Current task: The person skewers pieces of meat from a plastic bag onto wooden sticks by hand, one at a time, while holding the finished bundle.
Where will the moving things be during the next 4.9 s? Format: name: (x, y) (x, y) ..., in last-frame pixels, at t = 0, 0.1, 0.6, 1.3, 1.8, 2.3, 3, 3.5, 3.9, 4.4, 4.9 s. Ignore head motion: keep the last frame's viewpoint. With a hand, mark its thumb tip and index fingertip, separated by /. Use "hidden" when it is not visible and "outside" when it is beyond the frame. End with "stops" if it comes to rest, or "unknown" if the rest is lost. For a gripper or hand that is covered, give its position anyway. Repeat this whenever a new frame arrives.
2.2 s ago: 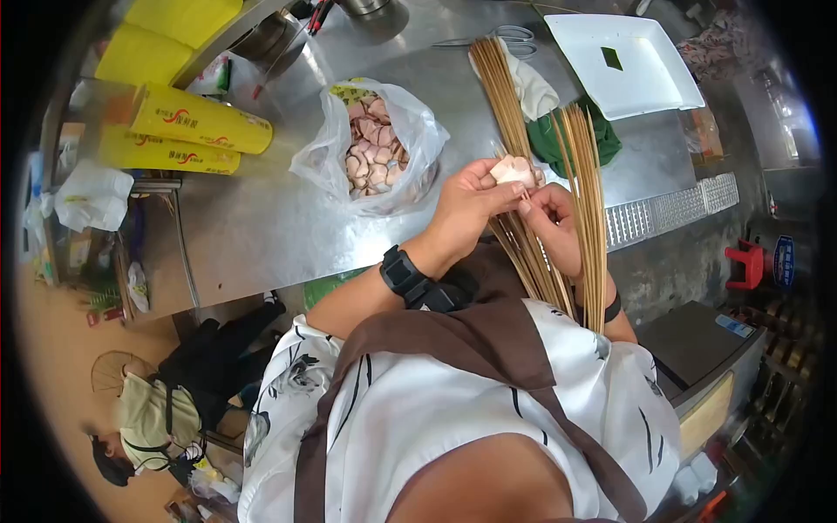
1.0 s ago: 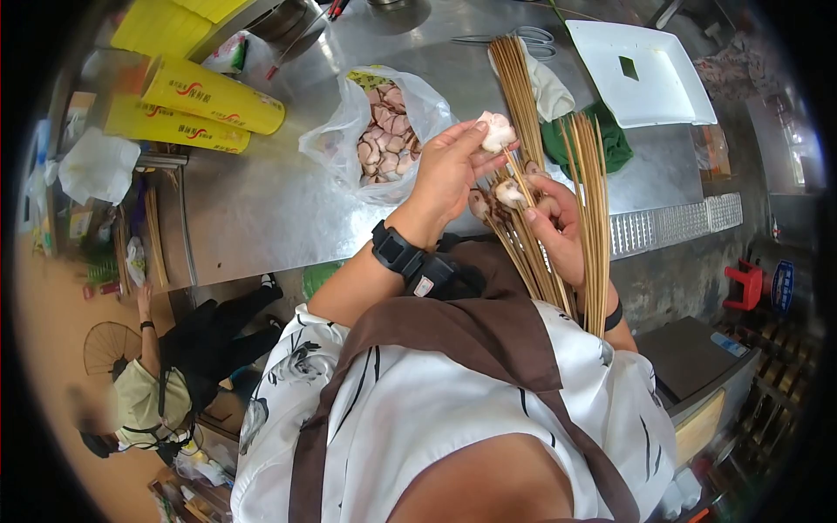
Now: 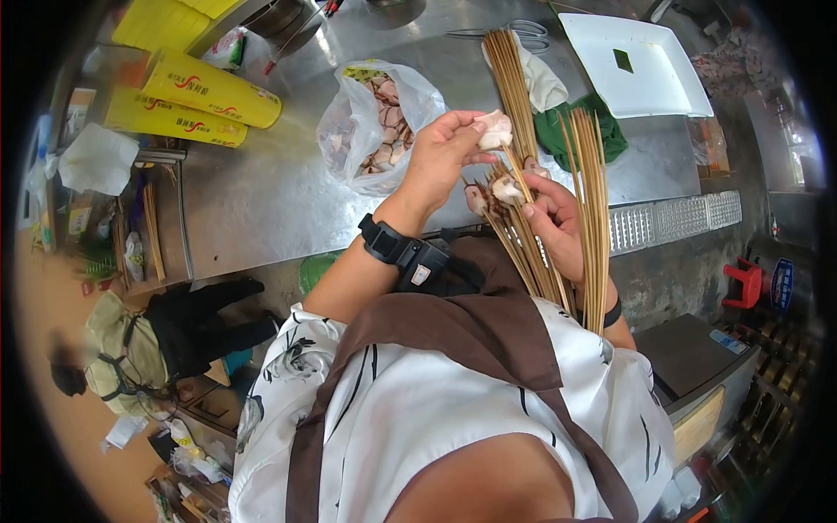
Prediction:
bundle of bare wooden skewers: (592, 213) (593, 214) (594, 216) (592, 210) (592, 205) (596, 207) (599, 208) (598, 204) (591, 198) (586, 192) (588, 192)
bundle of meat skewers: (528, 246) (529, 246) (529, 248) (528, 243) (529, 238) (535, 241) (539, 246) (537, 243) (531, 237) (524, 230) (527, 229)
pale meat slice: (493, 129) (494, 130) (501, 137) (502, 138) (503, 135) (513, 146) (527, 167) (527, 163) (512, 144) (493, 123) (497, 121)
left hand: (480, 123)/(490, 115) (480, 122)/(492, 116) (491, 128)/(500, 125) (497, 130)/(504, 122) (495, 122)/(504, 117) (506, 132)/(518, 129) (521, 152)/(531, 153) (521, 161)/(525, 143) (518, 151)/(516, 131) (484, 114)/(494, 106) (487, 109)/(498, 99)
right hand: (529, 210)/(524, 178) (528, 211)/(525, 180) (528, 211)/(522, 183) (526, 203)/(520, 176) (527, 198)/(519, 170) (536, 199)/(537, 176) (538, 198)/(554, 193) (534, 196)/(550, 188) (529, 192)/(543, 185) (521, 189)/(537, 184) (524, 187)/(539, 182)

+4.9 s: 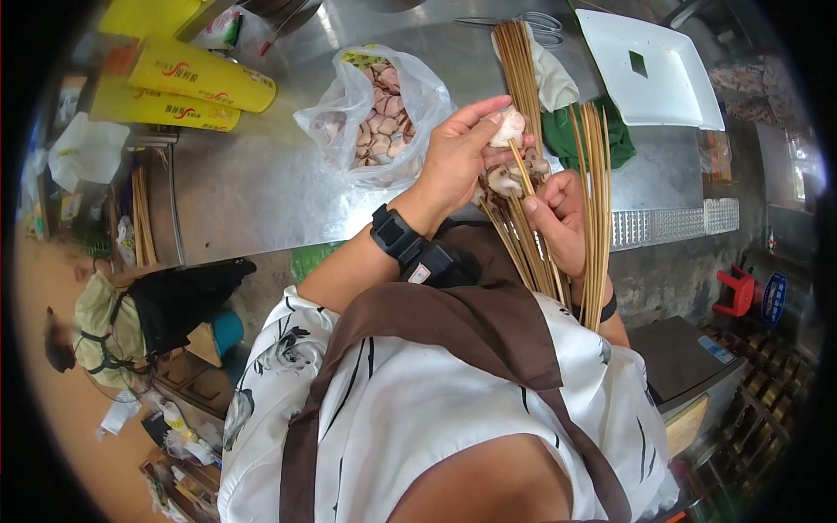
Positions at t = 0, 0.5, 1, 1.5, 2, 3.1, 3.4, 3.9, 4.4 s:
bundle of bare wooden skewers: (596, 212) (602, 215) (602, 214) (598, 212) (595, 211) (573, 203) (590, 202) (593, 205) (596, 206)
bundle of meat skewers: (530, 245) (534, 246) (536, 245) (533, 243) (530, 246) (521, 243) (525, 235) (516, 238) (505, 231)
pale meat slice: (507, 127) (514, 133) (519, 139) (524, 154) (522, 166) hidden hidden (496, 166) (489, 170)
left hand: (498, 114)/(510, 103) (505, 118)/(519, 110) (510, 126)/(526, 123) (515, 140)/(529, 137) (513, 150)/(525, 148) (540, 133)/(537, 132) (520, 139)/(515, 122) (496, 134)/(499, 106) (459, 129)/(468, 112)
right hand: (530, 200)/(547, 197) (536, 203)/(552, 199) (536, 202)/(553, 196) (536, 198)/(551, 194) (528, 199)/(543, 191) (505, 204)/(497, 181) (534, 179)/(513, 173) (533, 183)/(515, 173) (515, 201)/(510, 170)

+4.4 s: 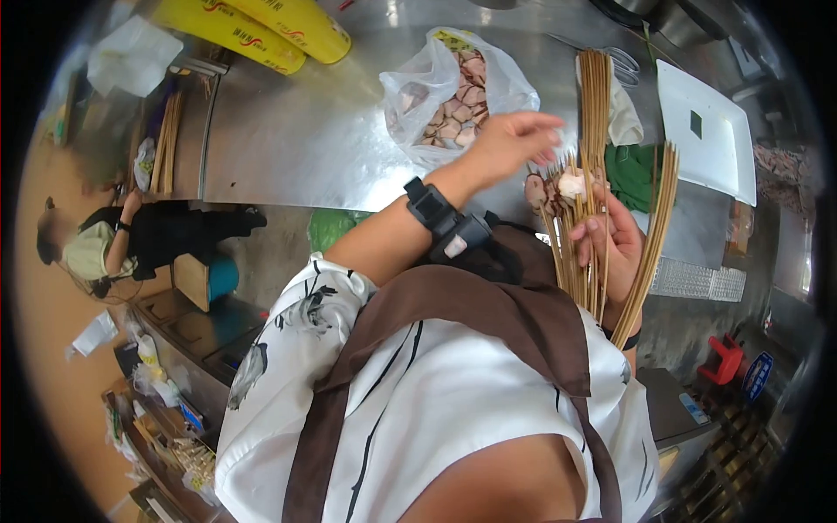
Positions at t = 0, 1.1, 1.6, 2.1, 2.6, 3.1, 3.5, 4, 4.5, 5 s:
bundle of meat skewers: (572, 245) (567, 252) (564, 250) (572, 253) (573, 252) (577, 256) (580, 259) stops
pale meat slice: (572, 184) (573, 192) (567, 190) (569, 190) (568, 189) (572, 194) (575, 197) stops
pale meat slice: hidden (471, 128) (510, 109) (553, 135) (563, 130) (566, 131) (574, 129) (585, 135) (577, 137) (587, 146)
left hand: (553, 138)/(562, 126) (462, 131)/(461, 127) (498, 121)/(497, 104) (547, 131)/(553, 117) (550, 119)/(559, 112) (557, 124)/(563, 113) (574, 142)/(572, 115) (583, 151)/(583, 117) (570, 131)/(574, 118) (582, 144)/(584, 129)
right hand: (589, 219)/(588, 190) (581, 232)/(584, 196) (576, 227)/(577, 190) (578, 228)/(577, 189) (582, 226)/(577, 189) (587, 228)/(583, 192) (594, 231)/(589, 194) stops

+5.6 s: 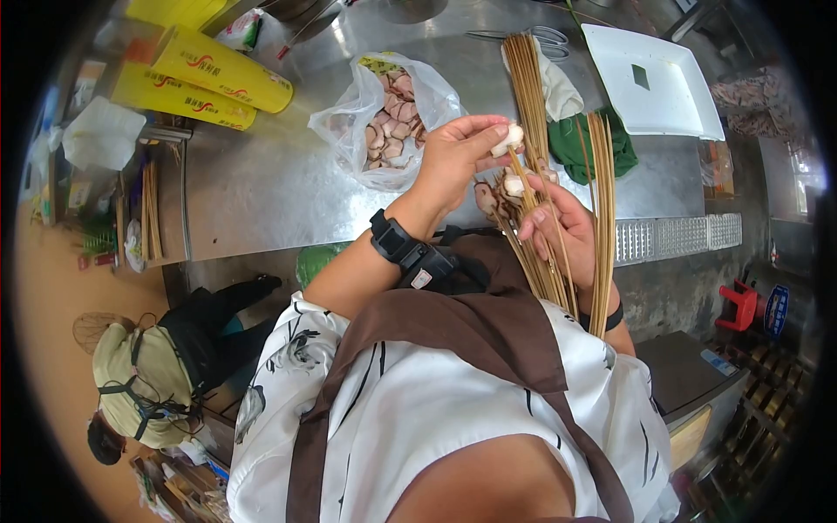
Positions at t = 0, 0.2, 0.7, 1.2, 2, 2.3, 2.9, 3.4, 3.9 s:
bundle of bare wooden skewers: (605, 220) (606, 218) (607, 216) (604, 209) (602, 202) (599, 201) (593, 201) (596, 203) (583, 187)
bundle of meat skewers: (535, 245) (537, 245) (539, 245) (538, 237) (540, 237) (538, 234) (538, 236) (529, 231) (504, 217)
pale meat slice: (509, 139) (508, 141) (515, 151) (512, 135) (528, 156) (522, 158) (545, 154) (513, 161) (485, 168)
left hand: (501, 128)/(505, 121) (499, 127)/(506, 126) (507, 138)/(515, 136) (503, 130)/(506, 120) (523, 153)/(522, 140) (517, 153)/(517, 142) (532, 149)/(547, 126) (533, 146)/(529, 144) (469, 136)/(482, 120)
right hand: (541, 209)/(528, 177) (540, 210)/(530, 178) (544, 207)/(536, 177) (540, 197)/(537, 182) (539, 185)/(551, 183) (534, 188)/(540, 181) (529, 197)/(510, 190) (543, 182)/(524, 168) (515, 190)/(508, 161)

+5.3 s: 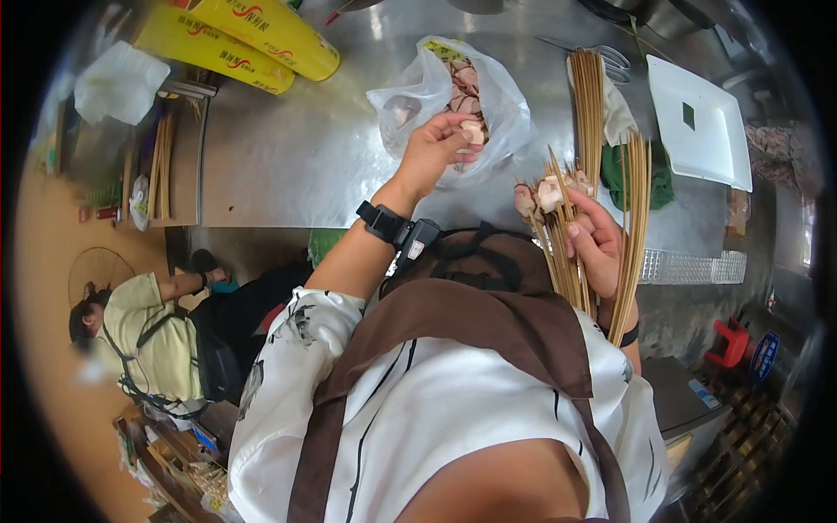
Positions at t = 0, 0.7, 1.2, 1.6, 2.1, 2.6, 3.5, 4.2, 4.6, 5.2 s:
bundle of bare wooden skewers: (637, 235) (632, 260) (632, 262) (633, 259) (637, 255) (640, 255) (645, 256) (643, 257) (646, 255) (636, 253)
bundle of meat skewers: (560, 245) (562, 264) (565, 267) (566, 265) (570, 263) (574, 263) (580, 264) (578, 267) (579, 266) (584, 284)
pale meat slice: (551, 194) (553, 209) (553, 212) (556, 210) (558, 206) (561, 207) (566, 208) hidden hidden hidden
dark-edged meat slice: (472, 132) (513, 145) (538, 151) (546, 151) (562, 158) (561, 153) (573, 169) (579, 194) (573, 194) hidden
left hand: (469, 134)/(474, 121) (513, 143)/(517, 131) (539, 146)/(541, 128) (548, 146)/(549, 133) (560, 161)/(566, 143) (560, 142)/(568, 133) (575, 155)/(583, 156) (582, 183)/(587, 184) (578, 182)/(580, 187) (630, 182)/(626, 169)
right hand: (572, 226)/(569, 189) (568, 244)/(567, 206) (567, 250)/(564, 209) (569, 246)/(567, 205) (578, 238)/(573, 202) unknown

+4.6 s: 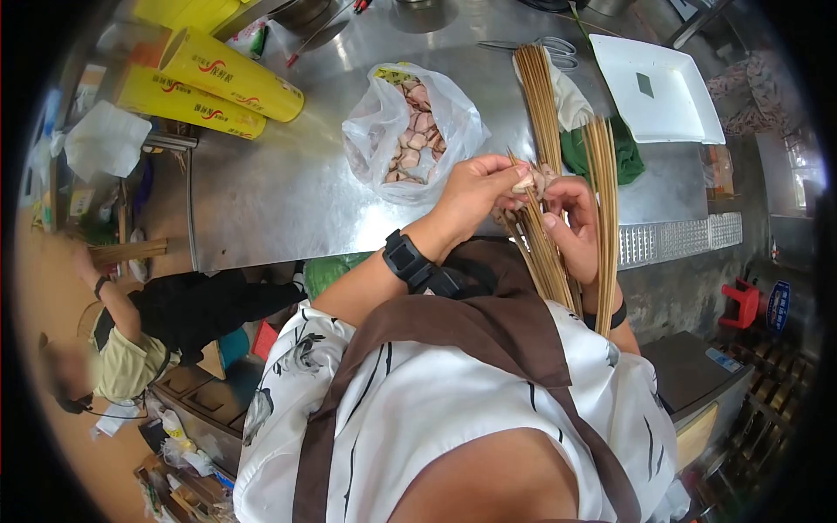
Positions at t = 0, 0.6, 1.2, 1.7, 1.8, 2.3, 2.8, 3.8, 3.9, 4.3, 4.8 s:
bundle of meat skewers: (540, 247) (549, 264) (539, 248) (526, 234) (527, 236) (526, 237) (523, 236) (537, 250) (538, 253) (546, 257) (546, 257)
pale meat slice: hidden hidden hidden hidden hidden hidden (413, 155) (485, 130) (498, 133) (504, 139) (508, 138)
left hand: (523, 167)/(529, 172) (571, 154)/(567, 143) (556, 152)/(545, 151) (415, 170)/(414, 161) (412, 182)/(413, 172) (434, 178)/(428, 168) (410, 159)/(400, 151) (472, 127)/(478, 119) (484, 129)/(489, 121) (499, 131)/(500, 118) (487, 123)/(499, 121)
right hand: (545, 218)/(551, 195) (531, 223)/(516, 216) (557, 199)/(533, 194) (554, 201)/(539, 170) (551, 206)/(536, 174) (548, 207)/(536, 176) (545, 207)/(533, 173) (543, 220)/(526, 187) (544, 223)/(527, 191) (556, 228)/(540, 192) (554, 229)/(538, 195)

